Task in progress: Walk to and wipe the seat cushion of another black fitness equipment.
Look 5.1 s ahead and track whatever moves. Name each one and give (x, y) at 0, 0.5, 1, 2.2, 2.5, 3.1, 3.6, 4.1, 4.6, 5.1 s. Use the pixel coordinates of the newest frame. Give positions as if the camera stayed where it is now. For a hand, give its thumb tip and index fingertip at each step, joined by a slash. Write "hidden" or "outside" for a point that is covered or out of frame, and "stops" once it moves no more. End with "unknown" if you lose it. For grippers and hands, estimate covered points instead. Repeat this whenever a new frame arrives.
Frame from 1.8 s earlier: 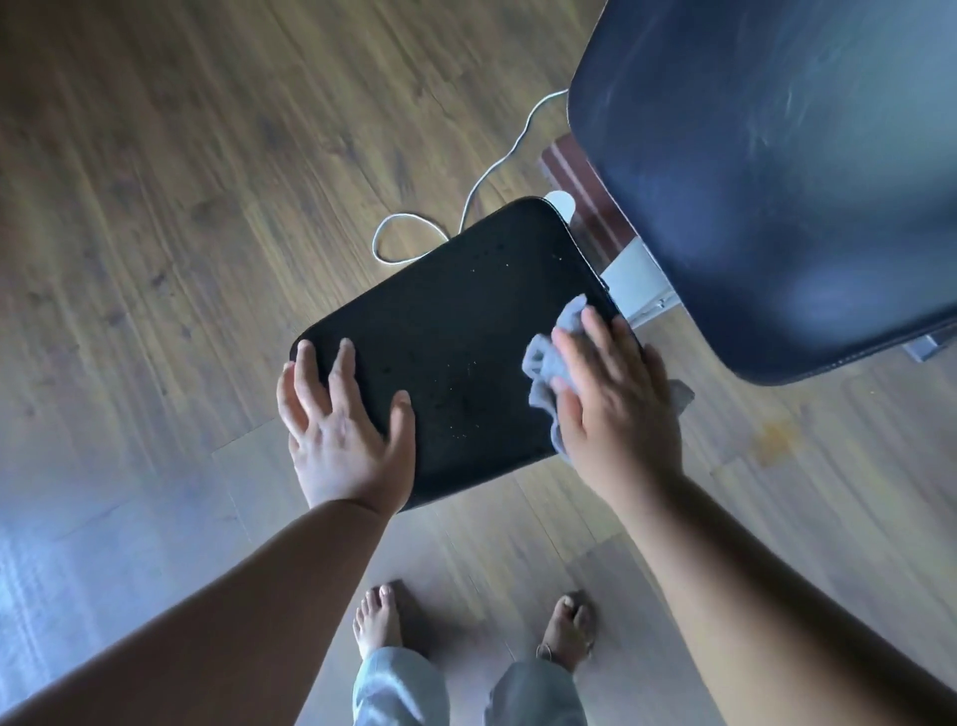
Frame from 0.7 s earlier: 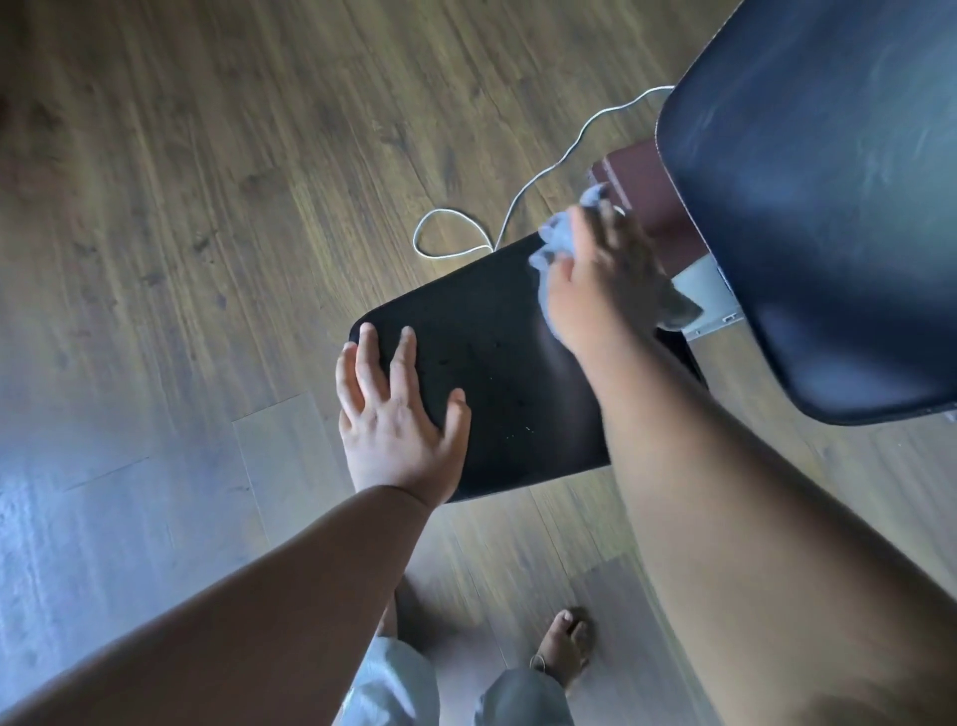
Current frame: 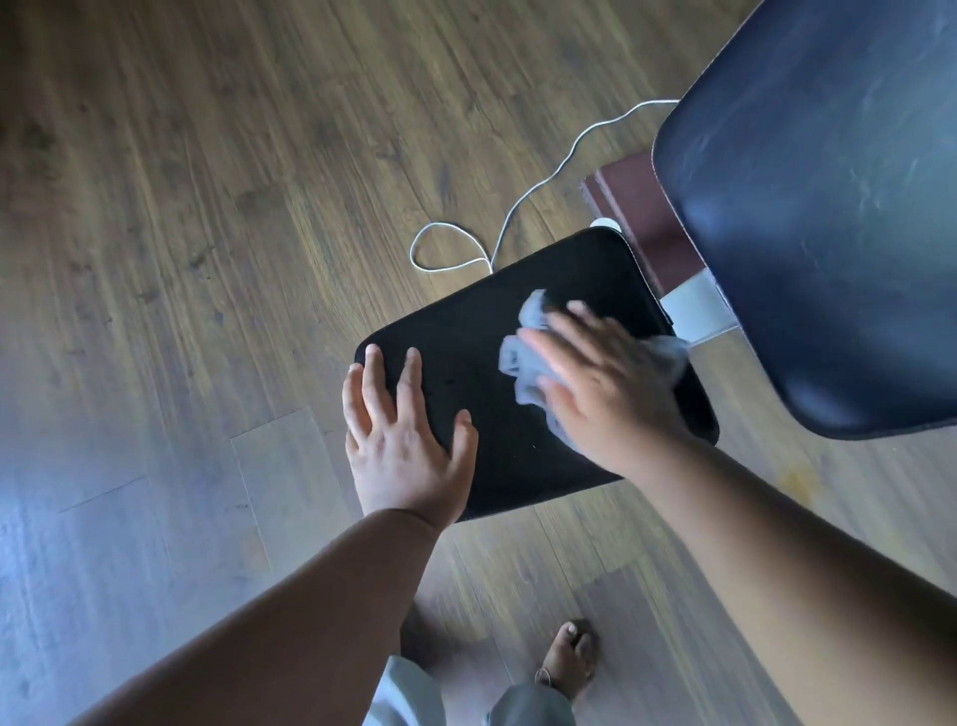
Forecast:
gray cleaning rag: (565, 364) (588, 369) (628, 402) (435, 371) (452, 336) (397, 367) (460, 357) (540, 291) (424, 368) (499, 323)
left hand: (456, 413)/(407, 355) (455, 413)/(406, 354) (455, 413)/(408, 356) (399, 416)/(356, 342) (398, 421)/(355, 344) (364, 424)/(353, 368) (497, 350)/(437, 283) (573, 298)/(536, 232) (458, 369)/(412, 303) (525, 330)/(511, 259)
right hand: (568, 366)/(550, 325) (583, 371)/(570, 327) (616, 414)/(613, 364) (429, 383)/(412, 342) (426, 338)/(420, 303) (362, 372)/(354, 311) (562, 329)/(565, 282) (601, 302)/(622, 266) (565, 318)/(606, 260) (578, 318)/(606, 262)

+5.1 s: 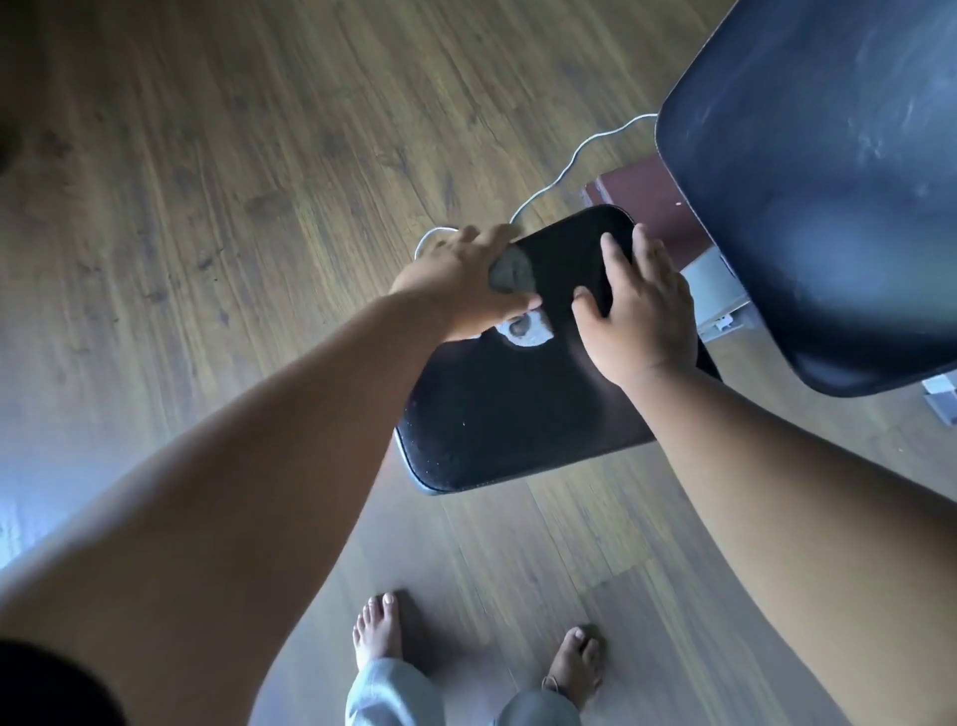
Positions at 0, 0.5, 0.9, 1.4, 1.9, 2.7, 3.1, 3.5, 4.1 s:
gray cleaning rag: (508, 296) (450, 427) (444, 436) (506, 411) (509, 415) (518, 389) (554, 319) (593, 281) (534, 360)
left hand: (534, 301)/(520, 234) (491, 494)/(496, 394) (454, 485)/(469, 405) (542, 472)/(565, 388) (553, 472)/(526, 365) (460, 381)/(442, 328) (461, 375)/(443, 320) (470, 377)/(449, 316) (464, 378)/(455, 327)
right hand: (585, 290)/(612, 238) (584, 287)/(613, 234) (586, 288)/(614, 235) (584, 287)/(613, 236) (588, 288)/(613, 238) (542, 432)/(531, 378) (555, 378)/(550, 325) (582, 321)/(580, 266) (557, 394)/(534, 344)

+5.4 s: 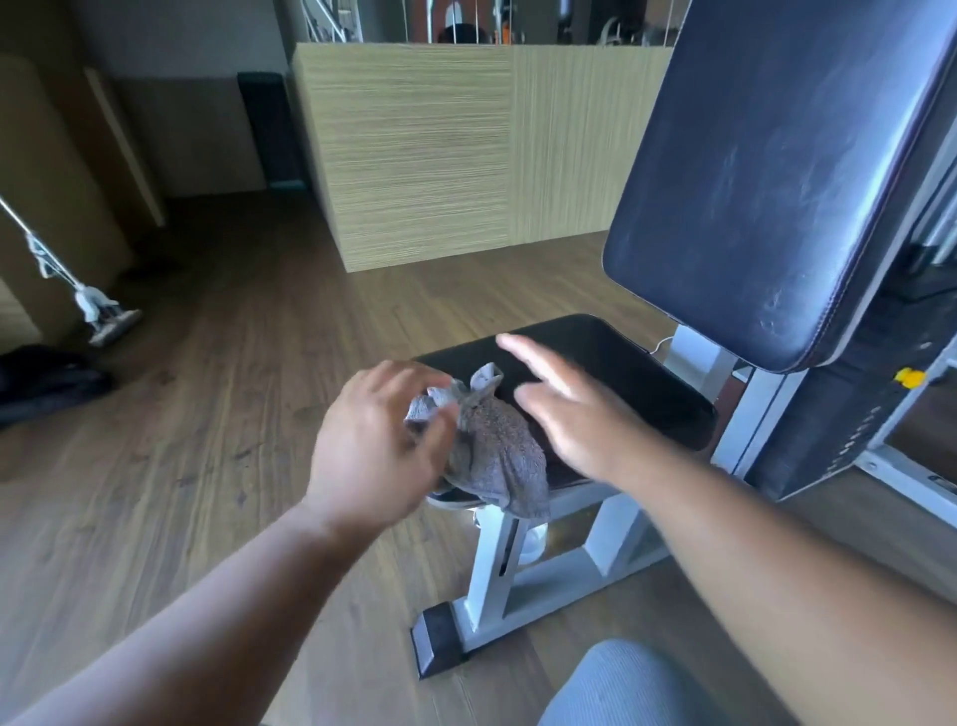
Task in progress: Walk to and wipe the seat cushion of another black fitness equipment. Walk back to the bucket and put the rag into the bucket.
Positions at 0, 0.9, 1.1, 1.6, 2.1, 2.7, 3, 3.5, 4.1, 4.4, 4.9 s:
gray cleaning rag: (487, 442) (456, 370) (497, 361) (479, 357) (502, 353) (485, 417) (502, 415) (496, 400) (514, 348) outside hidden
left hand: (455, 396)/(451, 376) (489, 367)/(464, 332) (535, 350)/(515, 317) (506, 361)/(508, 329) (529, 360)/(527, 331) (533, 468)/(524, 389) (560, 468)/(546, 378) (554, 464)/(538, 395) (554, 328)/(531, 358) outside unknown
right hand: (514, 392)/(488, 346) (556, 388)/(551, 375) (555, 388)/(549, 368) (557, 386)/(554, 361) (559, 386)/(554, 360) (572, 385)/(554, 361) (577, 384)/(554, 362) (580, 390)/(556, 370) (710, 378)/(673, 377) unknown

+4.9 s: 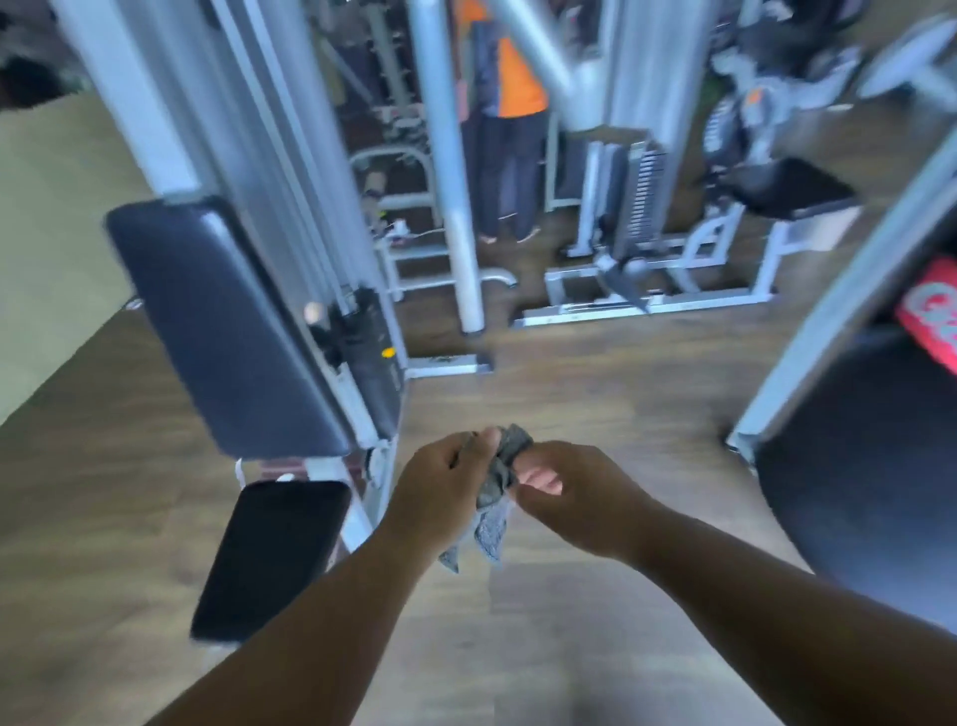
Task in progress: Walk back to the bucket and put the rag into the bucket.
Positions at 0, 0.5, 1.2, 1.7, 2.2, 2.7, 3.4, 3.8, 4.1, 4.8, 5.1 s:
gray cleaning rag: (493, 491) outside hidden hidden hidden outside outside outside outside outside outside
left hand: (512, 429)/(491, 482) outside unknown
right hand: (535, 490)/(534, 486) outside unknown

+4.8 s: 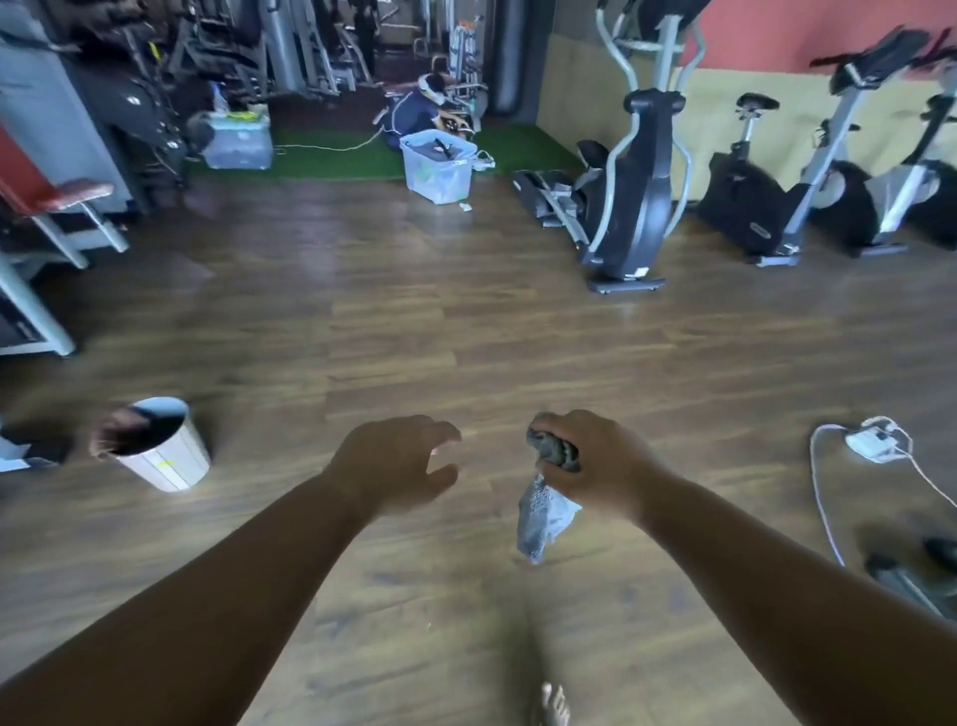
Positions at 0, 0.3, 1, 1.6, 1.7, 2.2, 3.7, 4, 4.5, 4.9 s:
gray cleaning rag: (547, 494) (485, 360) (328, 235) (229, 189) (197, 187) (96, 180) (53, 160) (44, 165) (59, 169) (54, 147)
left hand: (463, 449)/(463, 418) (422, 353)/(416, 335) (284, 241)/(279, 238) (213, 211)/(206, 215) (194, 215)/(188, 221) (97, 209)/(106, 208) (31, 163)/(32, 154) (46, 197)/(48, 196) outside (13, 150)/(10, 142)
right hand: (539, 452)/(530, 426) (481, 344)/(467, 329) (321, 220)/(311, 211) (215, 178)/(200, 174) (191, 177)/(176, 173) (83, 168)/(66, 168) (29, 145)/(31, 142) (3, 129)/(3, 127) (27, 143)/(27, 140) (29, 133)/(39, 133)

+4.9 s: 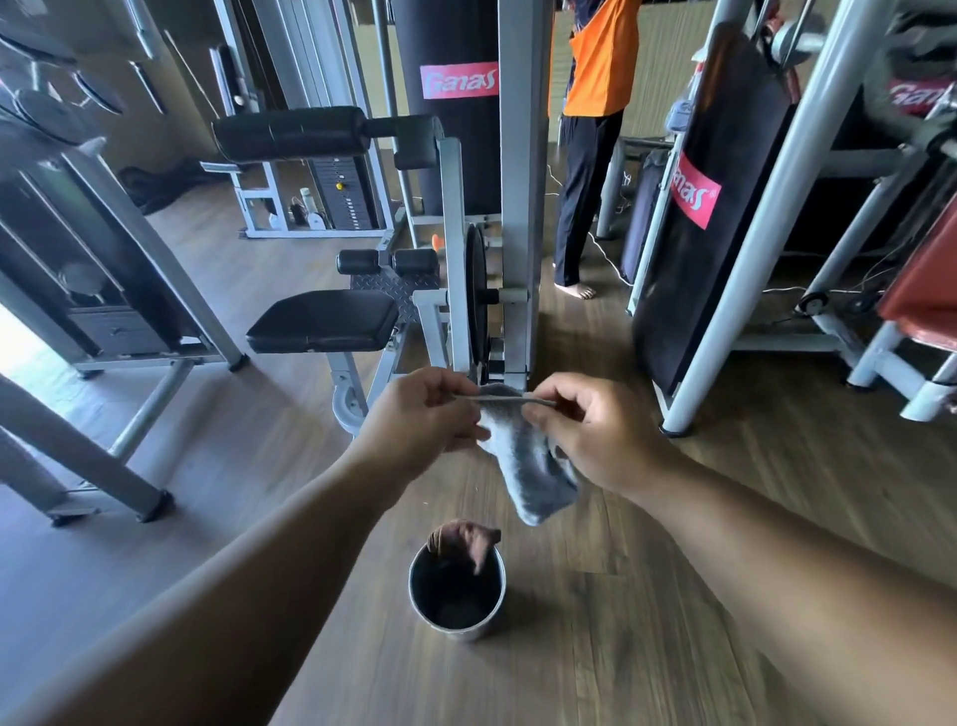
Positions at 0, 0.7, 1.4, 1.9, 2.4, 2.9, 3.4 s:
gray cleaning rag: (526, 454) (507, 486) (466, 542) (443, 575) (453, 649) (459, 632) (456, 626)
left hand: (468, 408)/(476, 398) (454, 453)/(454, 434) (414, 497)/(407, 492) (414, 577)/(410, 575) (429, 693)/(427, 687) (440, 633)/(435, 636) (430, 620)/(426, 627)
right hand: (524, 409)/(529, 424) (551, 436)/(565, 420) (499, 489)/(506, 486) (473, 575)/(475, 575) (486, 681)/(484, 679) (476, 640)/(485, 634) (483, 628)/(489, 630)

